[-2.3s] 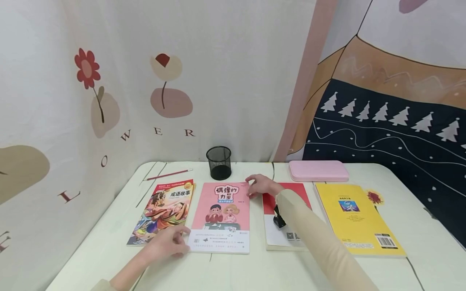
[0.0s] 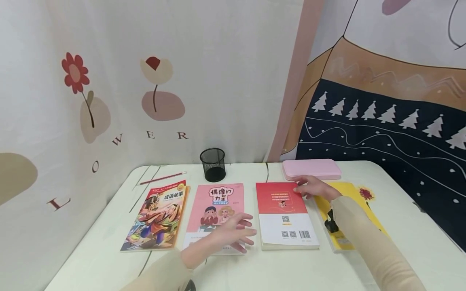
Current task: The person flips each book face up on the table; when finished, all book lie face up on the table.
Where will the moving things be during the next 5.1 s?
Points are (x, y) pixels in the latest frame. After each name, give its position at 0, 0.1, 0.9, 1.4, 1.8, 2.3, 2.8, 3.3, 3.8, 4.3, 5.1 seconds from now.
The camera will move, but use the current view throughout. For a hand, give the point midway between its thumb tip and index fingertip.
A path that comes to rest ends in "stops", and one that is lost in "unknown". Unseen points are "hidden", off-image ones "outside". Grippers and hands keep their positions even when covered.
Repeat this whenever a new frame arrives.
red and white book: (284, 213) (284, 213) (284, 213) (283, 213) (285, 208) (288, 202) (286, 198) (285, 198) (284, 197) stops
left hand: (248, 226) (251, 225) (258, 233) (254, 233) (253, 232) (255, 229) (251, 219) (249, 215) (249, 218) (250, 221) (252, 224)
right hand: (286, 185) (286, 185) (286, 186) (291, 182) (295, 172) (298, 168) (299, 167) (301, 166) (299, 164) (296, 159) (291, 157)

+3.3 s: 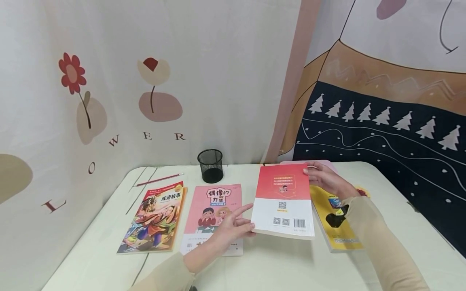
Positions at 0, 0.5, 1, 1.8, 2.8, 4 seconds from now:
left hand: (247, 216) (247, 219) (248, 222) (250, 225) (250, 228) (255, 230)
right hand: (298, 167) (296, 164) (293, 160) (288, 158) (294, 158) (288, 159)

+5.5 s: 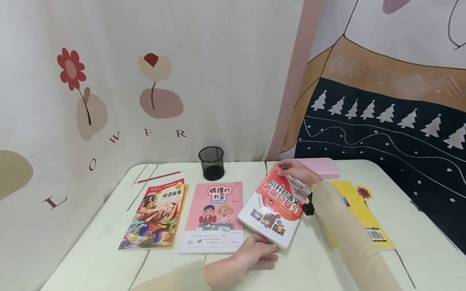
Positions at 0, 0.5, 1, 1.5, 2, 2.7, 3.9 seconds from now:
left hand: (267, 246) (273, 253) (275, 256) (259, 231) (239, 217) (241, 220) (246, 237)
right hand: (270, 169) (264, 173) (262, 175) (271, 174) (290, 182) (292, 190) (283, 185)

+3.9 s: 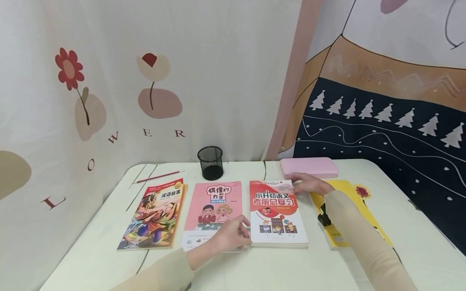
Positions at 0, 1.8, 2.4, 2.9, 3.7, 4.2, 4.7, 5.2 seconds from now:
left hand: (245, 236) (268, 220) (298, 231) (315, 236) (323, 241) (334, 245) (333, 247) (327, 242)
right hand: (282, 185) (336, 181) (342, 187) stops

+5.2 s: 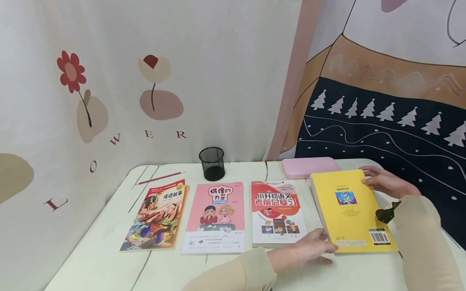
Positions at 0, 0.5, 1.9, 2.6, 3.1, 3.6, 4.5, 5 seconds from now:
yellow book: (351, 210) (352, 209) (345, 200) (342, 194) (345, 193) (349, 193) (353, 192) (346, 191)
left hand: (330, 242) (328, 245) (311, 223) (305, 215) (304, 210) (310, 218) (321, 226) (327, 230)
right hand: (355, 176) (358, 177) (358, 170) (360, 163) unknown

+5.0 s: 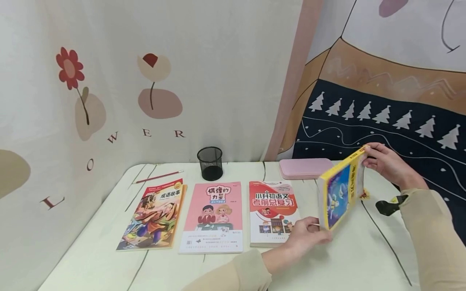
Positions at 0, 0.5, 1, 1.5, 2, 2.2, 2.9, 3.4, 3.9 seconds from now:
yellow book: (343, 192) (336, 191) (339, 192) (344, 203) (347, 212) (346, 215) (343, 218) stops
left hand: (324, 230) (320, 225) (315, 219) (326, 233) (342, 252) (344, 254) (344, 254) (329, 237) (307, 223)
right hand: (358, 149) (355, 154) (356, 156) (348, 164) (340, 173) (336, 176) (330, 181) (344, 178) (363, 195)

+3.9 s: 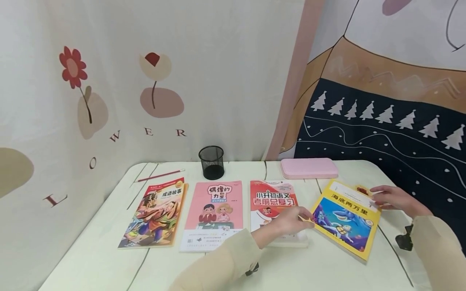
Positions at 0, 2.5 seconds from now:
left hand: (308, 223) (323, 249)
right hand: (365, 195) (345, 191)

